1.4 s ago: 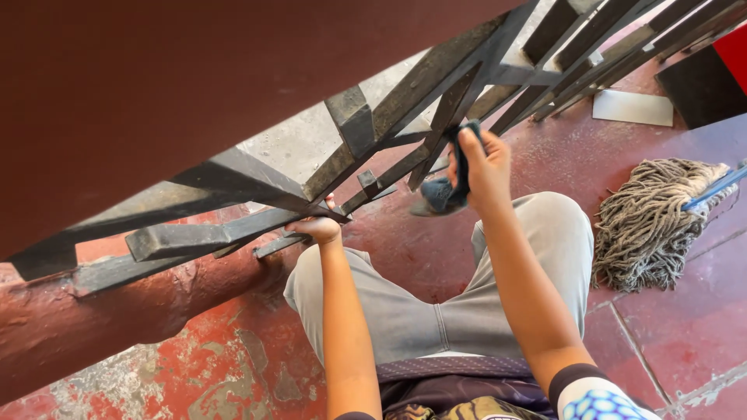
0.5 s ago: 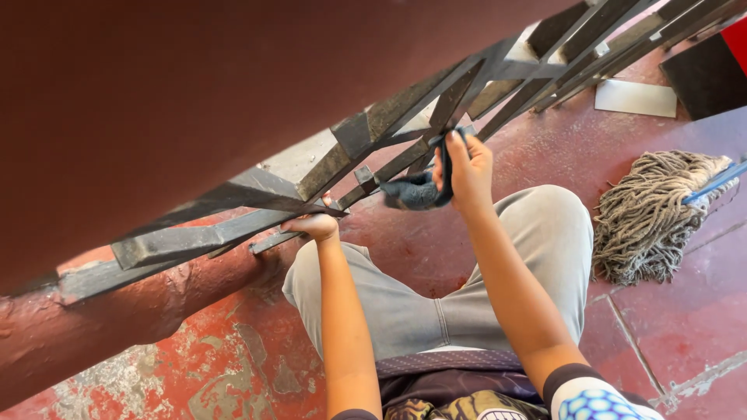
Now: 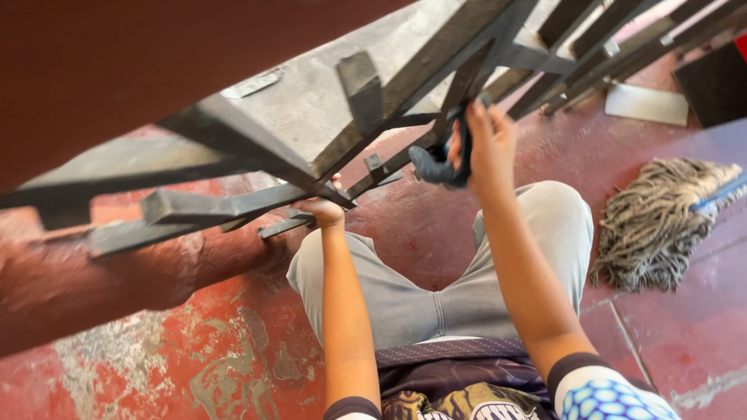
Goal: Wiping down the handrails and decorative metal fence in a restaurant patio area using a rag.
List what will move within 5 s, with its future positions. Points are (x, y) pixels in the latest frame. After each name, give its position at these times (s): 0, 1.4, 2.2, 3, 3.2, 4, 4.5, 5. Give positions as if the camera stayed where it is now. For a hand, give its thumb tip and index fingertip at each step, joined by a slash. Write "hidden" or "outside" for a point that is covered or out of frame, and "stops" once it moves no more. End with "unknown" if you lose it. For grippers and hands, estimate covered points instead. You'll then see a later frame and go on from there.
dark blue-gray rag: (446, 161) (318, 238) (306, 243) outside outside outside outside outside
left hand: (289, 207)/(325, 174) (337, 270)/(317, 276) (317, 282)/(300, 277) outside outside outside outside outside
right hand: (471, 105)/(462, 122) (317, 210)/(310, 205) (327, 213)/(319, 198) outside outside outside outside outside

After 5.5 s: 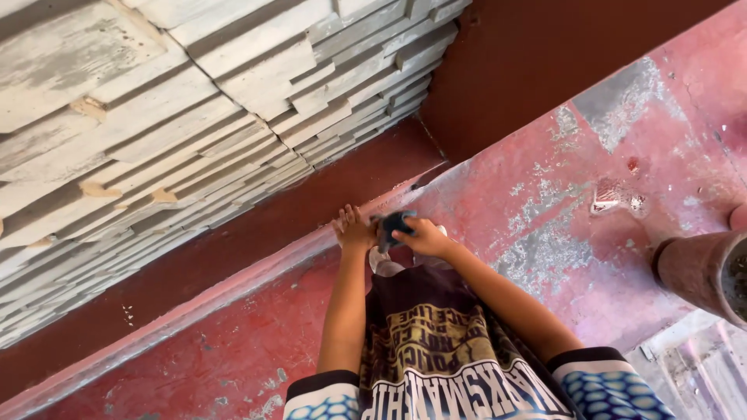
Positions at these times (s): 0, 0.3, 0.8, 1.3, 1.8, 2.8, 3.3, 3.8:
dark blue-gray rag: (393, 229) (395, 212) (416, 221) (440, 214) (485, 164) (545, 142) (541, 191) (623, 264)
left hand: (378, 216)/(351, 199) (365, 217)/(352, 199) (381, 216)/(354, 192) (429, 202)/(429, 201) (553, 187)/(551, 178) (540, 159)/(537, 137) (526, 191)/(522, 170) (599, 243)/(602, 225)
right hand: (393, 235)/(405, 234) (405, 222)/(414, 226) (416, 224)/(427, 228) (455, 195)/(438, 204) (491, 201)/(484, 194) (556, 124)/(523, 115) (559, 159)/(530, 147) (590, 244)/(598, 223)

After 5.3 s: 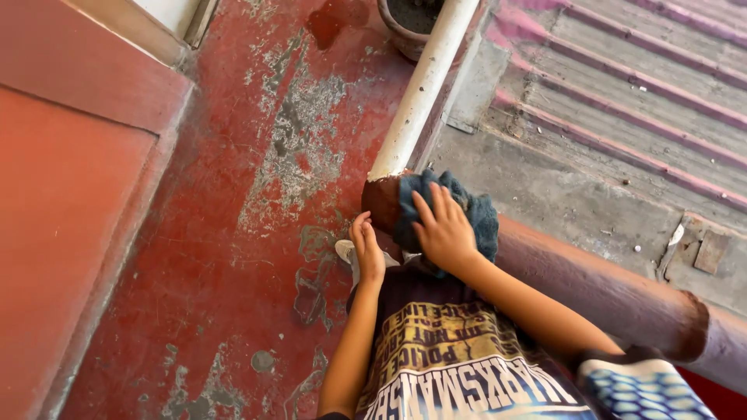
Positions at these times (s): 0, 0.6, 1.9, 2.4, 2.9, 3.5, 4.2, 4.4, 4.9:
dark blue-gray rag: (455, 216) (532, 241) (524, 239) (438, 189) (462, 112) (447, 161) (453, 205) (482, 160) (458, 237)
left hand: (366, 225)/(369, 213) (443, 225)/(441, 210) (426, 214)/(422, 195) (401, 197)/(394, 176) (430, 154)/(427, 135) (414, 204)/(411, 193) (405, 224)/(407, 214) (420, 236)/(420, 224) (419, 257)/(415, 246)
right hand: (418, 226)/(420, 194) (506, 246)/(514, 221) (488, 210)/(490, 194) (418, 165)/(458, 141) (445, 112)/(504, 85) (434, 161)/(489, 130) (444, 209)/(443, 182) (477, 164)/(479, 139) (468, 272)/(453, 253)

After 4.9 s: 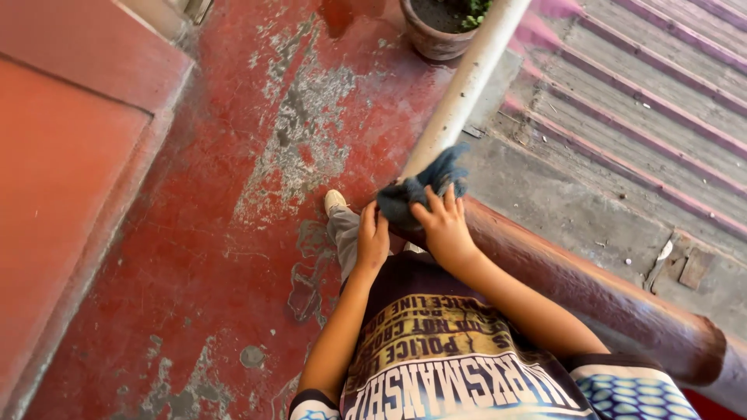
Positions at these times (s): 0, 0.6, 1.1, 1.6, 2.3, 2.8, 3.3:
dark blue-gray rag: (420, 189) (389, 221) (297, 250) (306, 311) (433, 266) (426, 199) (426, 191)
left hand: (381, 210)/(379, 200) (354, 271)/(349, 268) (277, 319)/(275, 313) (323, 313)/(321, 307) (432, 283)/(434, 279) (405, 159)/(413, 152) (417, 166)/(424, 150)
right hand: (427, 224)/(414, 205) (387, 304)/(370, 286) (268, 356)/(279, 321) (350, 325)/(351, 322) (414, 268)/(412, 264) (416, 194)/(415, 187) (420, 185)/(423, 181)

